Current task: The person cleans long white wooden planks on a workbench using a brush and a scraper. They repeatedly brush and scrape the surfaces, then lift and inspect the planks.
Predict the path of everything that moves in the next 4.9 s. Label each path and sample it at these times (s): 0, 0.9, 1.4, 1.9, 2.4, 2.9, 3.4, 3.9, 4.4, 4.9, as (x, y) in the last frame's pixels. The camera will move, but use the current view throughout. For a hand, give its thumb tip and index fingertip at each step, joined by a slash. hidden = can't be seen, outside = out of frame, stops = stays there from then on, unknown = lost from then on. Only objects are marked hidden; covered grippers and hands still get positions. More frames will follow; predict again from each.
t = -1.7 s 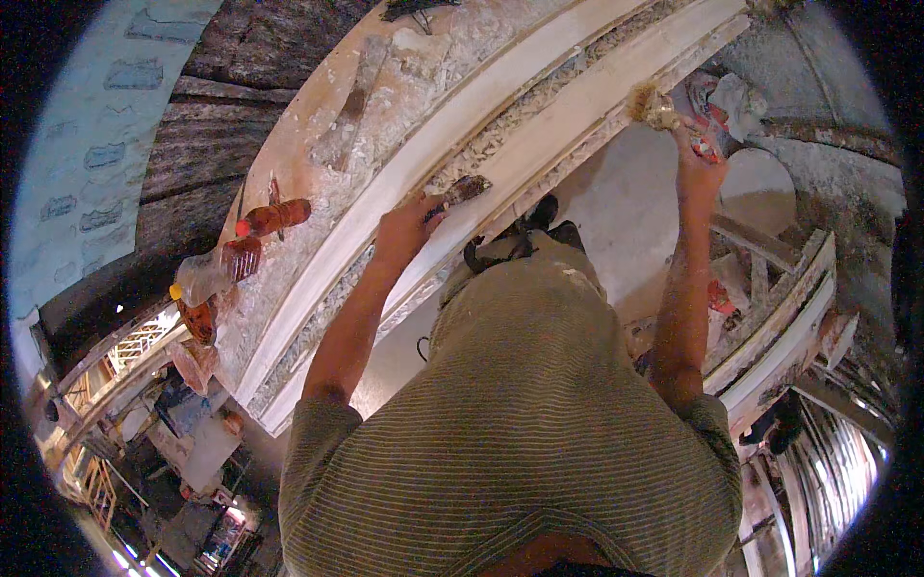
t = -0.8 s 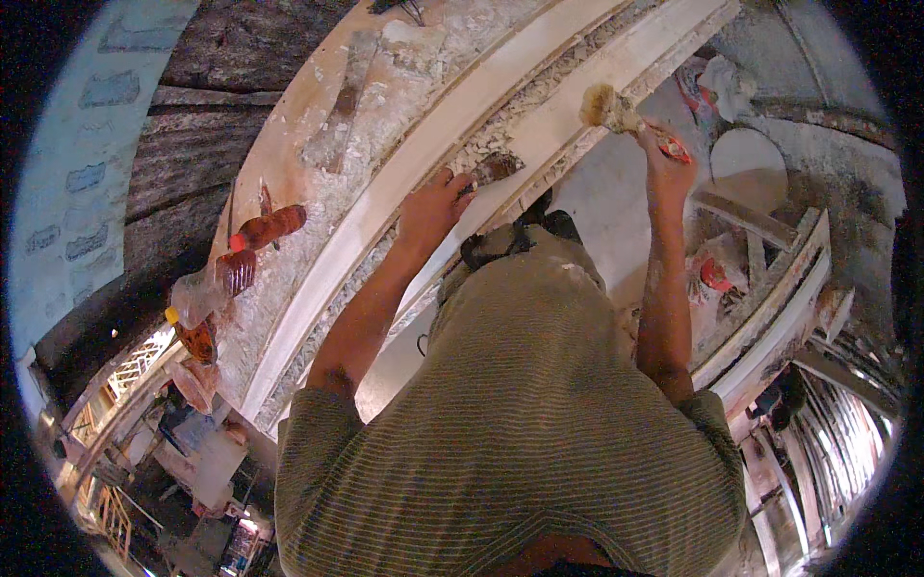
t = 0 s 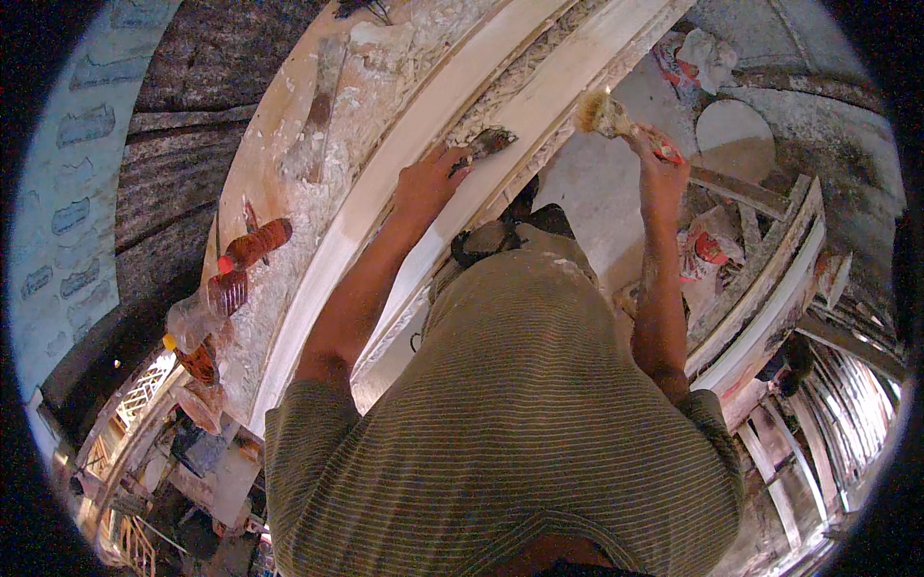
paintbrush with red-tipped handle: (625, 127) (638, 123) (650, 70) (692, 52) (702, 66) (699, 48) (747, 14) outside outside outside
metal scraper with black and yellow handle: (481, 147) (513, 108) (526, 97) (554, 68) (597, 21) (614, 10) outside outside (633, 2) (540, 141)
left hand: (468, 170)/(464, 153) (503, 127)/(494, 114) (516, 119)/(505, 107) (547, 88)/(530, 81) (593, 33)/(580, 23) (608, 22)/(594, 15) outside outside (646, 16)/(631, 9) (560, 159)/(543, 152)
right hand: (640, 132)/(641, 125) (647, 128)/(648, 123) (662, 75)/(661, 70) (702, 55)/(700, 54) (712, 72)/(711, 70) (707, 52)/(705, 49) (754, 19)/(752, 17) (737, 0)/(736, 0) outside (605, 4)/outside

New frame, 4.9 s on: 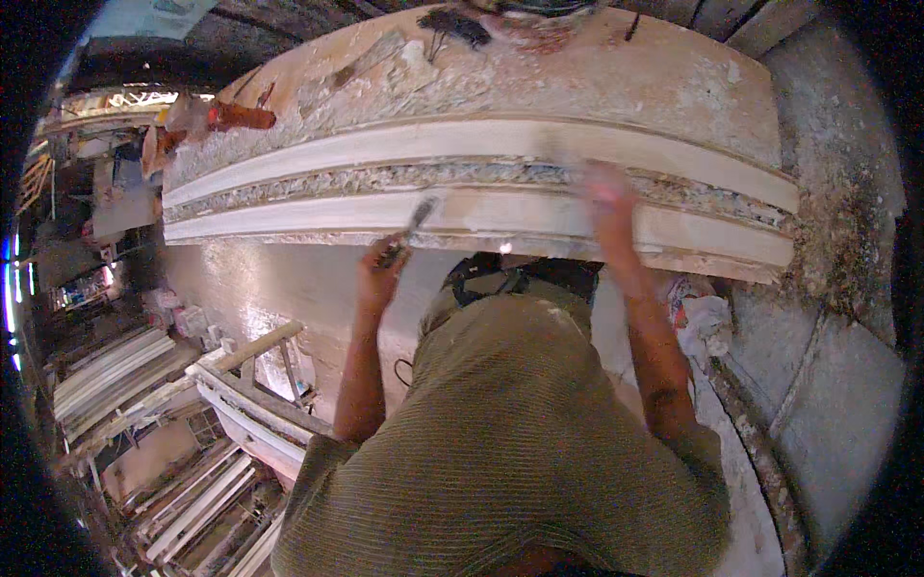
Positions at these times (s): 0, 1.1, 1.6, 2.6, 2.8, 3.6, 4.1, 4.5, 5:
paintbrush with red-tipped handle: (575, 167) (615, 319) (619, 297) (671, 293) (635, 299) (599, 237) (595, 284) (590, 287) (537, 203)
metal scraper with black and yellow handle: (409, 231) (408, 195) (403, 195) (400, 196) (430, 196) (366, 191) (368, 184) (427, 180) (394, 168)
left hand: (406, 254)/(402, 239) (385, 200)/(394, 188) (384, 203)/(391, 187) (380, 205)/(390, 191) (407, 207)/(415, 192) (346, 205)/(357, 193) (350, 197)/(358, 189) (408, 195)/(416, 182) (372, 185)/(380, 177)
right hand: (581, 189)/(577, 175) (617, 329)/(626, 322) (620, 310)/(630, 302) (672, 307)/(682, 300) (639, 315)/(649, 309) (603, 249)/(616, 244) (592, 293)/(601, 290) (589, 297)/(596, 293) (552, 211)/(563, 212)

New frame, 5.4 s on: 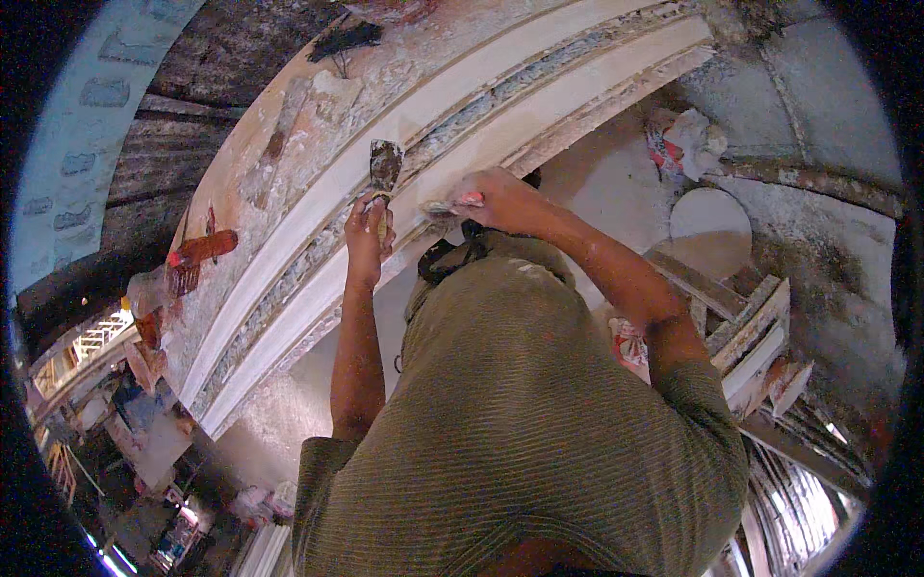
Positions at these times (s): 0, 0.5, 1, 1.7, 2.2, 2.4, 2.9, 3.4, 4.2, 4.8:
paintbrush with red-tipped handle: (450, 203) (549, 148) (690, 115) (719, 165) (672, 120) (580, 107) (669, 13) (700, 19) (639, 99) (753, 81)
metal scraper with black and yellow handle: (383, 173) (467, 182) (508, 169) (428, 228) (596, 93) (501, 98) (554, 100) (561, 92) (592, 104) (669, 64)
left hand: (382, 203)/(382, 196) (458, 211)/(458, 195) (493, 190)/(491, 175) (417, 246)/(418, 226) (583, 114)/(581, 93) (503, 113)/(500, 94) (555, 122)/(549, 105) (564, 111)/(555, 96) (592, 122)/(584, 106) (662, 73)/(656, 65)
right hand: (460, 206)/(452, 197) (568, 156)/(568, 148) (701, 124)/(702, 120) (731, 176)/(730, 173) (681, 133)/(682, 124) (591, 112)/(591, 104) (676, 20)/(667, 11) (697, 17)/(691, 16) (672, 96)/(663, 86) (761, 91)/(764, 87)

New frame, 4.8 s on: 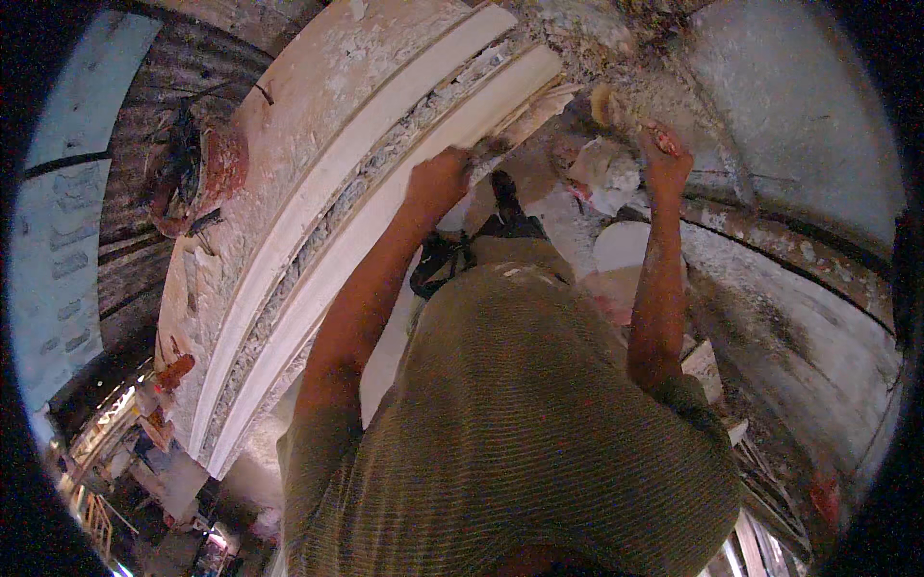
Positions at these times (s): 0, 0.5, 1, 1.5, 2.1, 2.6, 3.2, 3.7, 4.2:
paintbrush with red-tipped handle: (632, 123) (634, 155) (582, 102) (396, 185) (471, 85) (419, 123) (506, 14) (573, 33) (606, 55)
metal scraper with black and yellow handle: (482, 151) (502, 130) (470, 89) (319, 206) (352, 203) (347, 259) (357, 259) (391, 206) (448, 119)
left hand: (467, 173)/(464, 160) (489, 149)/(488, 135) (480, 101)/(472, 87) (335, 226)/(325, 219) (365, 207)/(353, 194) (362, 270)/(347, 264) (376, 276)/(364, 271) (408, 231)/(396, 221) (451, 149)/(443, 138)
right hand: (645, 135)/(651, 127) (642, 169)/(646, 162) (586, 103)/(586, 106) (421, 188)/(401, 187) (487, 82)/(476, 72) (418, 123)/(429, 108) (486, 20)/(488, 16) (565, 31)/(566, 28) (592, 66)/(591, 60)

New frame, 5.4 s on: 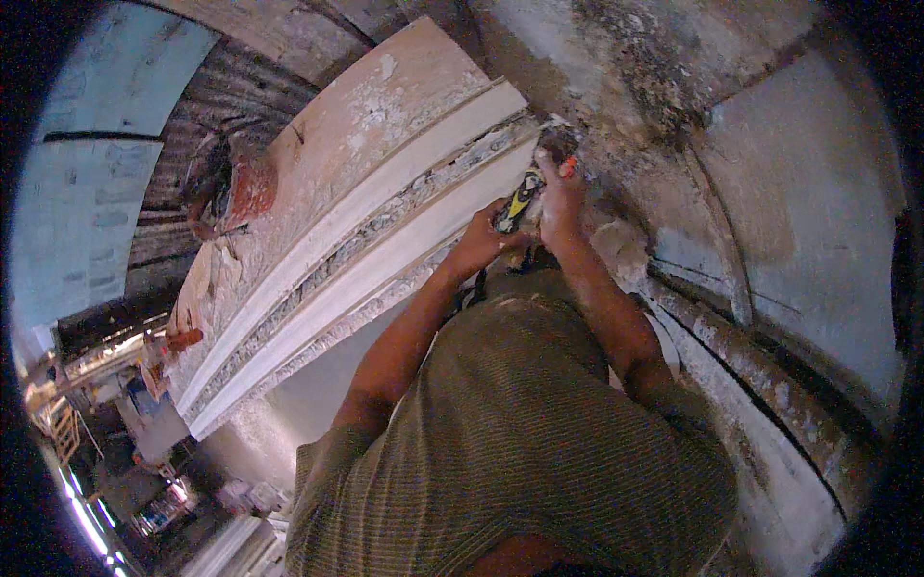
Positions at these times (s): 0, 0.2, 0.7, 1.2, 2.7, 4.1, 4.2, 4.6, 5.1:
paintbrush with red-tipped handle: (550, 195) (520, 204) (444, 186) (462, 180) (461, 183) (275, 386) (268, 396) (247, 409) (181, 396)
metal scraper with black and yellow handle: (534, 177) (582, 148) (598, 199) (584, 176) (597, 140) (261, 406) (256, 412) (235, 422) (185, 407)
left hand: (530, 236)/(520, 207) (511, 237)/(503, 216) (454, 207)/(447, 204) (464, 202)/(457, 196) (471, 200)/(463, 190) (303, 370)/(296, 362) (300, 383)/(294, 378) (286, 419)/(287, 416) (236, 443)/(239, 440)
right hand: (544, 151)/(542, 150) (586, 141)/(590, 137) (593, 213)/(596, 198) (590, 193)/(596, 187) (607, 151)/(610, 142) (292, 371)/(292, 364) (284, 385)/(284, 376) (256, 400)/(258, 390) (199, 395)/(197, 388)

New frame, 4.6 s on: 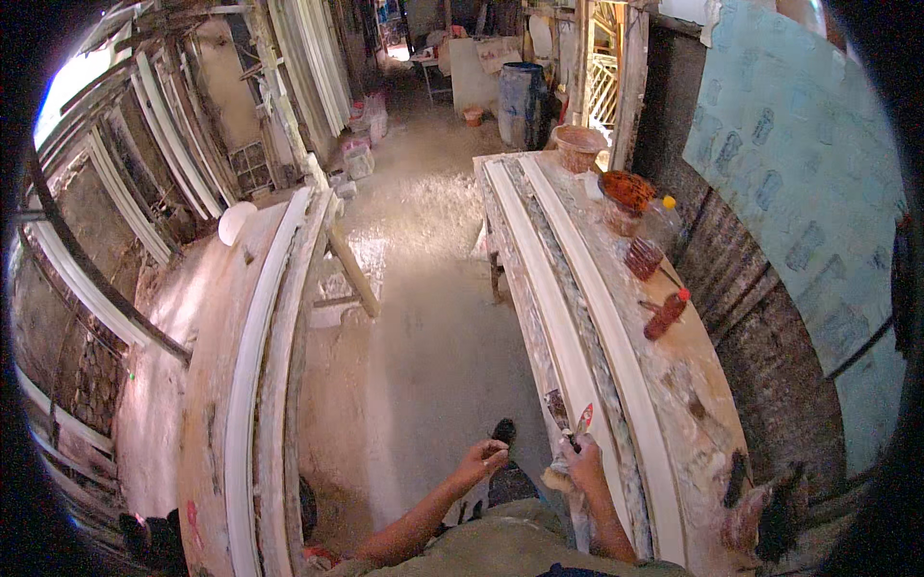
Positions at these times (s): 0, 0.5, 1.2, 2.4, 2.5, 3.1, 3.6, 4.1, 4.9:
paintbrush with red-tipped handle: (569, 449) (599, 264) (624, 250) stops
metal scraper with black and yellow handle: (562, 418) (586, 256) (602, 219) (610, 253) (609, 252) (610, 260) stops
left hand: (506, 453)/(507, 447) (483, 294)/(483, 296) (510, 166)/(511, 166) (519, 142)/(523, 148) (521, 144)/(525, 150) (519, 172)/(525, 182) (547, 204)/(553, 214) (569, 244)/(571, 251) (564, 234)/(561, 234)
right hand: (563, 442)/(569, 441) (581, 275)/(588, 275) (613, 262)/(622, 251) (604, 290)/(609, 292) (617, 297)/(627, 296) (581, 300)/(590, 313) (583, 323)/(588, 328) (585, 313)/(580, 312) (645, 491)/(638, 491)

